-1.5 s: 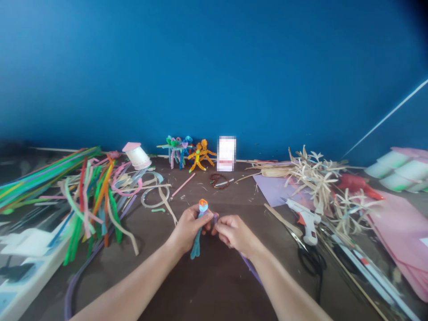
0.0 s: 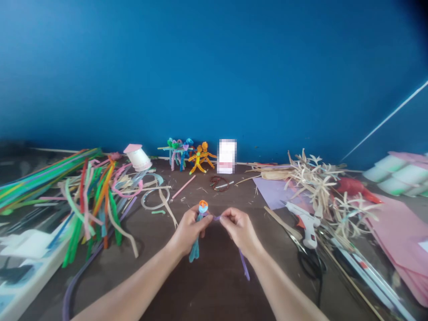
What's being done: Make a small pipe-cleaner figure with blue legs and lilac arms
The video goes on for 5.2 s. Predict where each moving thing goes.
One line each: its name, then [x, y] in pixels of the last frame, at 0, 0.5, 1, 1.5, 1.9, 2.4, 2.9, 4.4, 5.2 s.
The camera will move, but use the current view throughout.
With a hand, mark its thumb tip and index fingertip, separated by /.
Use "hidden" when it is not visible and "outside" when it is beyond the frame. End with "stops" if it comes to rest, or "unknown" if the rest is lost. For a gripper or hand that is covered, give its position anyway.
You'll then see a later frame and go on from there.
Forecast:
lilac pipe cleaner: [240, 252] [240, 259] [241, 251] [242, 254] [240, 228] [219, 223] [218, 218] [222, 224] [225, 222]
right hand: [220, 217]/[222, 222] [214, 224]/[213, 236] [221, 216]/[222, 224] [221, 216]/[220, 226] [223, 221]/[218, 217] [220, 223]/[221, 227] [223, 216]/[222, 216] [218, 227]/[214, 221] [221, 221]/[221, 228]

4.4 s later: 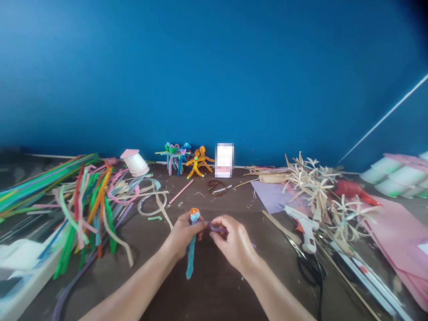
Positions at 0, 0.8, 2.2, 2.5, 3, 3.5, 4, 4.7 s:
blue pipe-cleaner figure with orange-topped head: [193, 240] [196, 241] [192, 231] [193, 235] [192, 237] stops
lilac pipe cleaner: [219, 230] [224, 227] [188, 228] [189, 233] [223, 263] [211, 241] [197, 250] [189, 263]
large black-handled scissors: [302, 256] [302, 256] [302, 256] [302, 256] [302, 256] [305, 259] [297, 251] [246, 240]
left hand: [210, 222]/[202, 222] [213, 227]/[212, 224] [205, 215]/[209, 215] [209, 220]/[211, 221] [208, 219]/[209, 223] [203, 213]/[206, 214] [203, 215]/[205, 218] [208, 221]/[205, 222]
right hand: [215, 232]/[212, 227] [219, 227]/[219, 234] [210, 225]/[209, 225] [211, 221]/[212, 232] [263, 242]/[260, 241] [312, 265]/[312, 271] [294, 252]/[291, 256] [248, 249]/[255, 246]

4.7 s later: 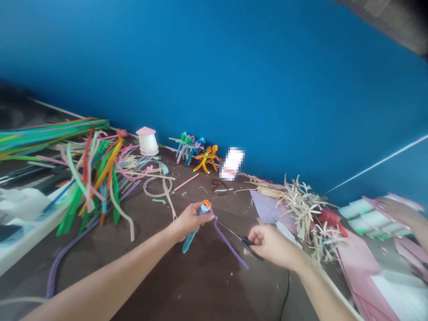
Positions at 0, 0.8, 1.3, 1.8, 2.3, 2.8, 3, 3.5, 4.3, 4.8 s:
blue pipe-cleaner figure with orange-topped head: [196, 226] [199, 225] [200, 226] [199, 227] [199, 226] [197, 223] [197, 221] [196, 217] [199, 219] [205, 234]
lilac pipe cleaner: [230, 245] [233, 248] [233, 251] [214, 255] [215, 260] [176, 268] [176, 268] [176, 268] [242, 232] [257, 232]
large black-handled scissors: [243, 241] [240, 240] [233, 237] [233, 237] [232, 235] [233, 236] [241, 233] [252, 235] stops
right hand: [245, 249]/[250, 248] [240, 247]/[249, 248] [238, 242]/[244, 244] [239, 244]/[244, 241] [235, 241]/[242, 241] [239, 242]/[242, 240] [246, 242]/[250, 238] [228, 250]/[225, 237] [247, 233]/[243, 230] [225, 228]/[220, 232]

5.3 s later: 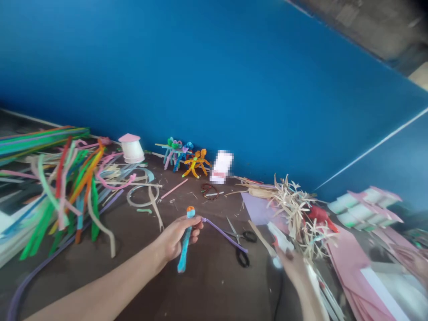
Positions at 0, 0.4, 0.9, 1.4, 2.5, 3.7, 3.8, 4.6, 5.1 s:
blue pipe-cleaner figure with orange-topped head: [187, 236] [187, 234] [188, 236] [188, 236] [192, 239] [212, 233] [213, 232] [210, 233] [203, 230]
lilac pipe cleaner: [226, 235] [219, 234] [218, 236] [219, 237] [216, 223] [248, 225] [249, 226] [257, 235] [255, 232]
white hot glue gun: [281, 241] [251, 226] [235, 224] [251, 223] [285, 241] stops
left hand: [202, 218]/[202, 221] [199, 213]/[204, 214] [200, 214]/[203, 217] [200, 216]/[204, 218] [207, 231]/[206, 229] [214, 237]/[214, 240] [212, 234]/[215, 235] [208, 228]/[209, 222] [205, 219]/[203, 221]
right hand: [280, 245]/[285, 258] [255, 244]/[256, 243] [239, 242]/[244, 243] [255, 239]/[259, 240] [213, 225]/[214, 236] [219, 221]/[218, 227] [222, 219]/[220, 225] [212, 229]/[211, 231] [216, 226]/[213, 229]

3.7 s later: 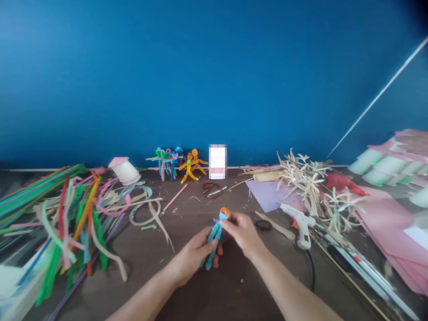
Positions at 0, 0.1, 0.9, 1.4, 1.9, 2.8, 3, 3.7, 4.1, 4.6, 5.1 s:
blue pipe-cleaner figure with orange-topped head: [216, 235] [216, 233] [214, 235] [204, 234] [207, 240] [202, 239] [201, 241] [201, 245] stops
lilac pipe cleaner: [231, 225] [232, 226] [240, 233] [237, 230] [239, 233] [220, 221] [220, 223] [235, 222] stops
left hand: [218, 239]/[220, 241] [215, 236]/[220, 235] [210, 230]/[212, 223] [204, 222]/[204, 224] [211, 228]/[211, 228] [205, 223]/[204, 224] [205, 223]/[205, 225] [207, 225]/[207, 230] [207, 225]/[207, 235] stops
right hand: [220, 220]/[221, 226] [223, 217]/[223, 224] [213, 231]/[214, 233] [217, 226]/[216, 230] [219, 226]/[217, 232] [224, 220]/[220, 222] [222, 222]/[218, 225] [225, 224]/[219, 228] [224, 224]/[219, 229] stops

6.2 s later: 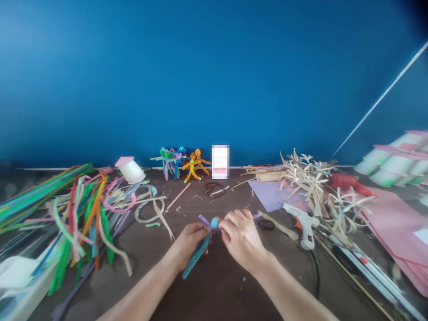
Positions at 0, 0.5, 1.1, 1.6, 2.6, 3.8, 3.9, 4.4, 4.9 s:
blue pipe-cleaner figure with orange-topped head: [203, 245] [202, 243] [202, 242] [204, 244] [206, 246] [209, 245] [208, 242] [206, 235] [208, 238]
lilac pipe cleaner: [239, 221] [223, 226] [222, 227] [221, 229] [227, 230] [222, 229] [221, 227] [218, 227] [218, 230]
left hand: [213, 227]/[211, 236] [210, 226]/[210, 232] [207, 222]/[208, 228] [211, 224]/[210, 229] [214, 233]/[214, 236] [215, 230]/[215, 231] [214, 228]/[213, 229] [209, 221]/[208, 223] [212, 225]/[210, 228]
right hand: [226, 227]/[222, 232] [222, 225]/[219, 228] [223, 224]/[216, 225] [226, 224]/[219, 228] [220, 230]/[219, 233] [218, 230]/[216, 234] [218, 228]/[215, 234] [215, 228]/[206, 230] [218, 231]/[209, 231]

